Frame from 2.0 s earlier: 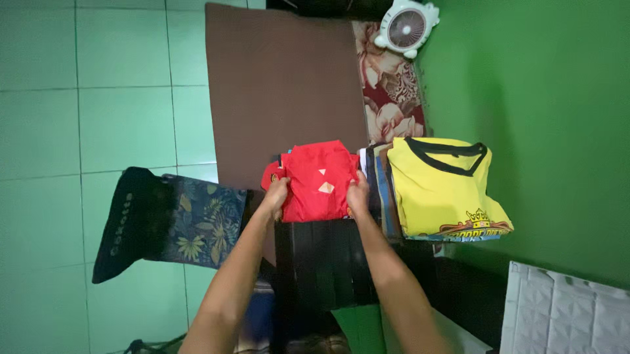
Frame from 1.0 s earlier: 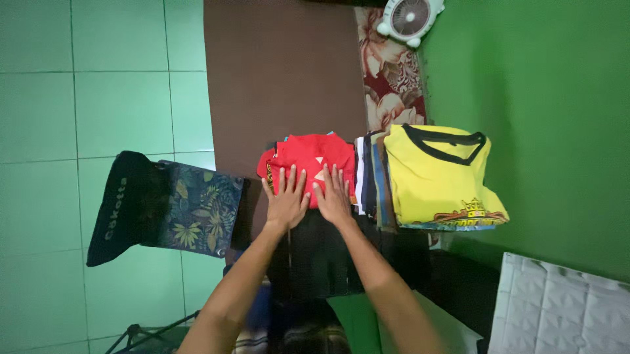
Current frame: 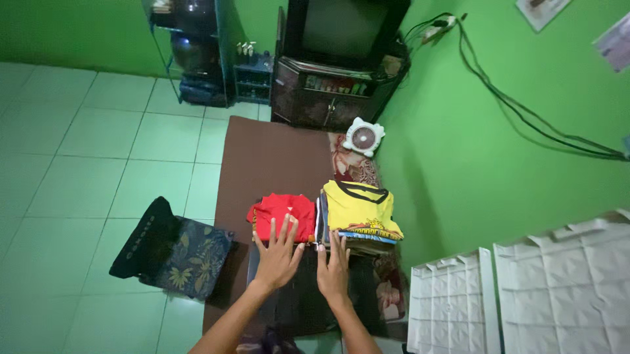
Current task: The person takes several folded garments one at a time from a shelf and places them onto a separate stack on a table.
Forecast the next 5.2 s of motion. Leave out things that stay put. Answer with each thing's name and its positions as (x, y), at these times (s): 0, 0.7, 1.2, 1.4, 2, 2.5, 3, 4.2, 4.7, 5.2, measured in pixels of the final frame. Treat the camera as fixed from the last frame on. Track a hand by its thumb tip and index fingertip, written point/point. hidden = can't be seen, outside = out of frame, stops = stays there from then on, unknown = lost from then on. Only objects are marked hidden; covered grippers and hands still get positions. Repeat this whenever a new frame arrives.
left hand: (301, 247)/(294, 220) (317, 283)/(325, 252) outside/(376, 333) outside outside outside outside outside outside outside
right hand: (321, 248)/(332, 231) (340, 289)/(360, 278) outside outside outside outside outside outside outside outside

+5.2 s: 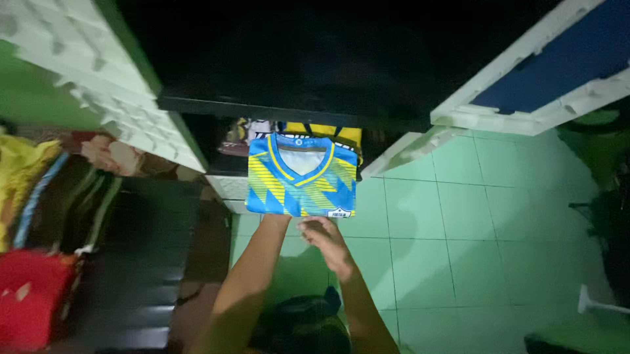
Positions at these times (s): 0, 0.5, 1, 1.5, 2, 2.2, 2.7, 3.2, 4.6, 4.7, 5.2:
blue and yellow patterned jersey: (301, 177) (250, 207) (130, 285) outside outside outside outside outside outside outside outside
left hand: (270, 157)/(295, 151) (205, 176)/(243, 164) outside/(55, 250) outside outside outside outside outside outside outside outside
right hand: (307, 228)/(305, 221) (325, 197)/(296, 190) (229, 230)/(203, 230) (67, 310)/(47, 312) outside outside outside outside outside outside outside

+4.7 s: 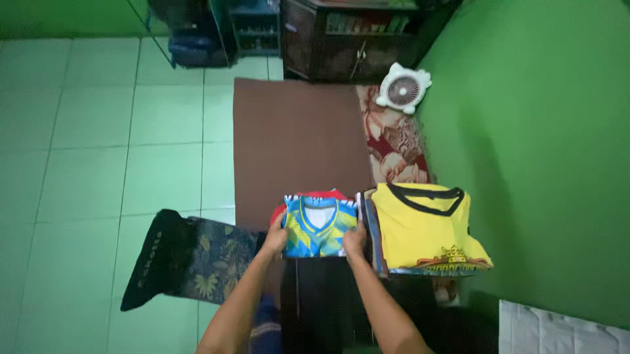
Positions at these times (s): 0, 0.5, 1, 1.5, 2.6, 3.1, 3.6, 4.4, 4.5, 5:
blue and yellow patterned jersey: (320, 227) (317, 228) (317, 230) (315, 207) stops
left hand: (291, 228)/(291, 207) (286, 229)/(285, 215) (285, 230)/(283, 219) (315, 247)/(314, 227) outside outside outside outside outside outside
right hand: (351, 229)/(351, 218) (350, 228)/(354, 219) (350, 228)/(358, 218) (327, 234)/(337, 222) outside/(207, 310) outside outside outside outside outside

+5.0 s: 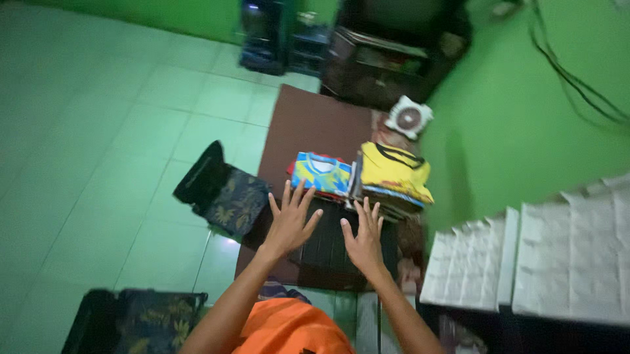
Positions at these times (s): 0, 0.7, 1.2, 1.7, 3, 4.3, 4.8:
left hand: (319, 214)/(311, 188) (414, 293)/(432, 269) outside outside outside outside outside
right hand: (343, 222)/(356, 202) (418, 314)/(449, 313) outside outside outside outside outside

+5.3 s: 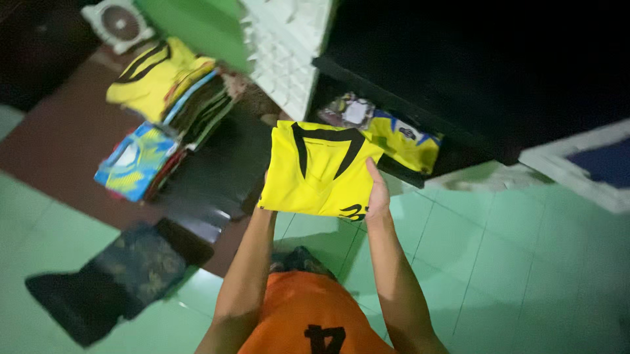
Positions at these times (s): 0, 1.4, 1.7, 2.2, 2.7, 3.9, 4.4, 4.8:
yellow jersey with black collar: (319, 171) (125, 247) (125, 229) (137, 203) (134, 182) (133, 177) (135, 165) (135, 165)
left hand: (281, 157)/(288, 149) (65, 264)/(76, 250) (68, 248)/(77, 236) (96, 222)/(87, 208) (103, 198)/(92, 187) (93, 185)/(89, 187) (107, 177)/(95, 171) (109, 177)/(97, 172)
right hand: (368, 159)/(350, 151) (131, 209)/(130, 212) (128, 197)/(126, 199) (139, 176)/(133, 180) (133, 158)/(132, 154) (131, 151)/(141, 146) (115, 167)/(113, 151) (115, 167)/(117, 152)

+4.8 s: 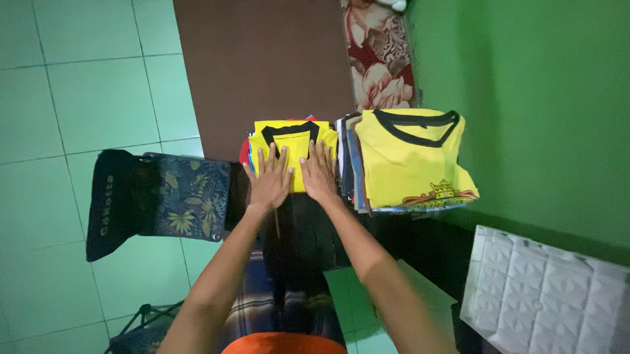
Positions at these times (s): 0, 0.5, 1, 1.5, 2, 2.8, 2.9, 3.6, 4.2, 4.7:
left hand: (290, 170)/(283, 148) (316, 219)/(300, 186) (378, 303)/(367, 262) outside/(412, 342) outside outside outside outside outside outside
right hand: (302, 160)/(314, 141) (330, 214)/(339, 191) (389, 299)/(409, 266) outside/(449, 350) outside outside outside outside outside outside

